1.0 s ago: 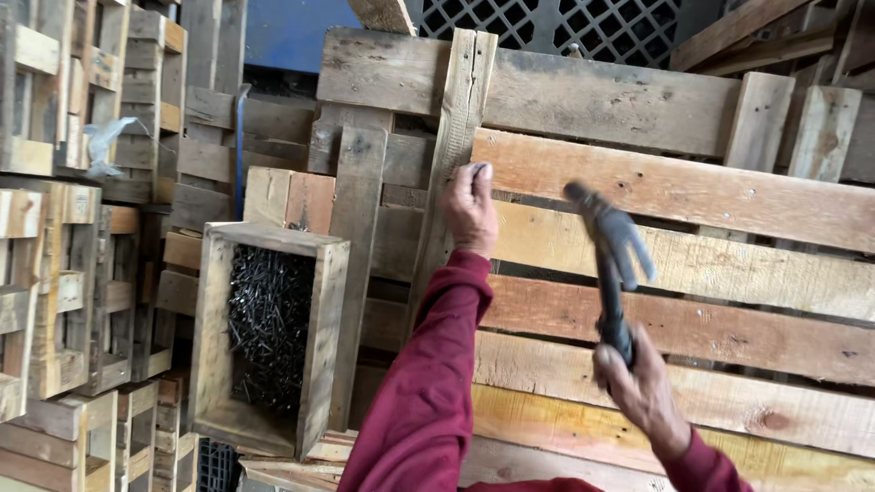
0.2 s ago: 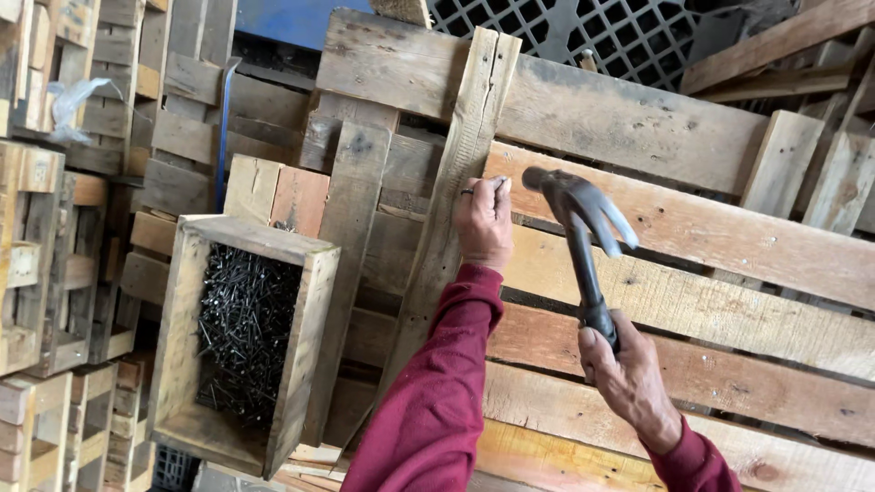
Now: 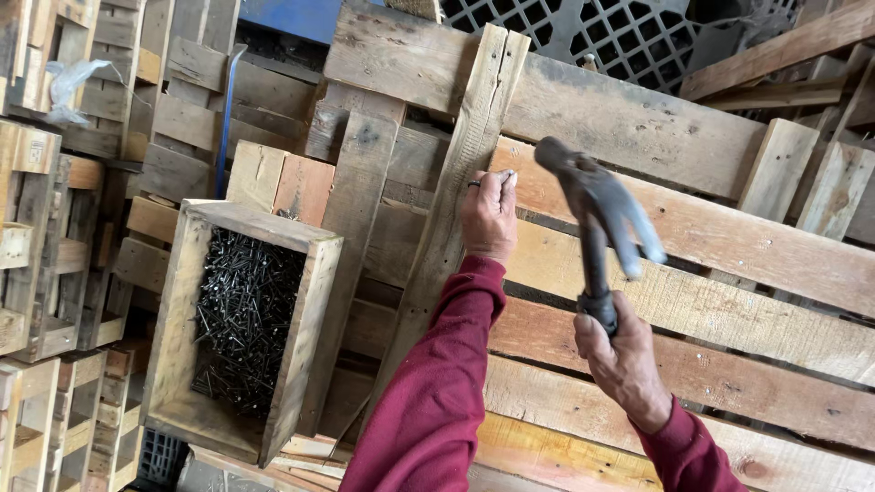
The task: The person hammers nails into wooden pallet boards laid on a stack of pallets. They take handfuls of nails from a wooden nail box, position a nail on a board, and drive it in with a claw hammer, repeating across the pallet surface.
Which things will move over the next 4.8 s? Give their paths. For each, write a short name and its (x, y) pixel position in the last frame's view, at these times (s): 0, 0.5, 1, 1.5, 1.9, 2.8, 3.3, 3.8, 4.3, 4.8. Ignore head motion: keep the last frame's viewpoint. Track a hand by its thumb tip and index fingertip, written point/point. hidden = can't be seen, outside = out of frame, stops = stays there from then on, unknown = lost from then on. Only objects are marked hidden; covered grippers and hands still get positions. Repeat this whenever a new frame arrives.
claw hammer with black grip: (593, 246) (734, 284) (830, 316) (870, 319) (688, 224) (812, 238) outside outside (675, 259) (638, 359)
handful of nails: (503, 179) (443, 184) (437, 184) (435, 179) (447, 176) (465, 179) (455, 175) (455, 173) (419, 179) (428, 352)
left hand: (513, 177)/(506, 178) (446, 169)/(439, 157) (427, 162)/(429, 151) (433, 160)/(432, 160) (480, 154)/(478, 155) (473, 164)/(465, 146) (454, 151)/(453, 145) (458, 146)/(458, 151) (434, 161)/(435, 166) (421, 321)/(426, 319)
right hand: (574, 313)/(577, 314) (622, 302)/(613, 293) (660, 269)/(648, 268) (722, 294)/(687, 291) (635, 301)/(644, 291) (709, 352)/(680, 290) outside/(806, 261) (850, 257)/(779, 229) (645, 342)/(637, 344) (606, 434)/(603, 416)

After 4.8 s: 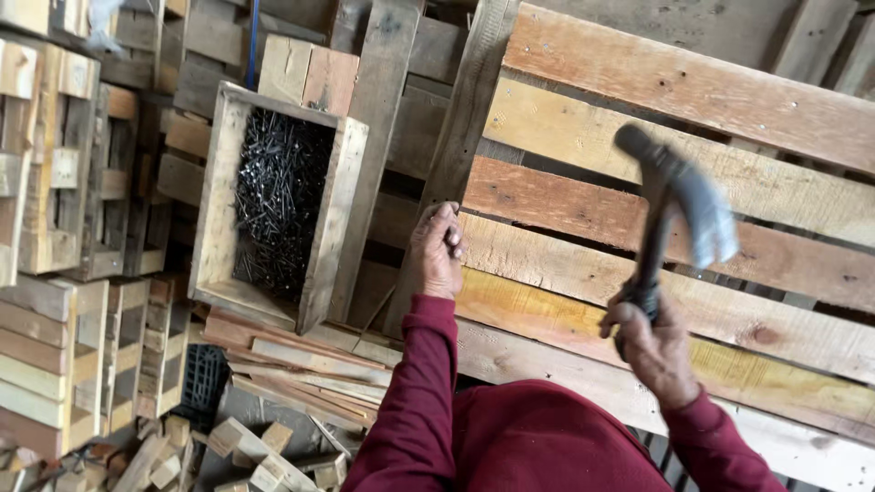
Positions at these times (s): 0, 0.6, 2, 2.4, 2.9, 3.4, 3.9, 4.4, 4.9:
claw hammer with black grip: (656, 232) (576, 286) (624, 238) (787, 258) (600, 209) (569, 285) (552, 289) (563, 258) (530, 238)
handful of nails: (450, 238) (444, 199) (424, 177) (421, 209) (418, 254) (457, 250) (438, 253) (459, 198) (476, 196)
left hand: (443, 206)/(448, 208) (452, 187)/(452, 180) (425, 162)/(420, 159) (405, 166)/(410, 171) (408, 232)/(406, 234) (456, 227)/(454, 231) (434, 229)/(444, 235) (471, 183)/(470, 179) (476, 192)/(473, 184)
right hand: (621, 304)/(619, 292) (571, 337)/(571, 345) (588, 273)/(583, 269) (680, 264)/(649, 248) (565, 262)/(568, 261) (567, 330)/(571, 331) (559, 336)/(563, 345) (562, 304)/(567, 309) (550, 290)/(556, 299)

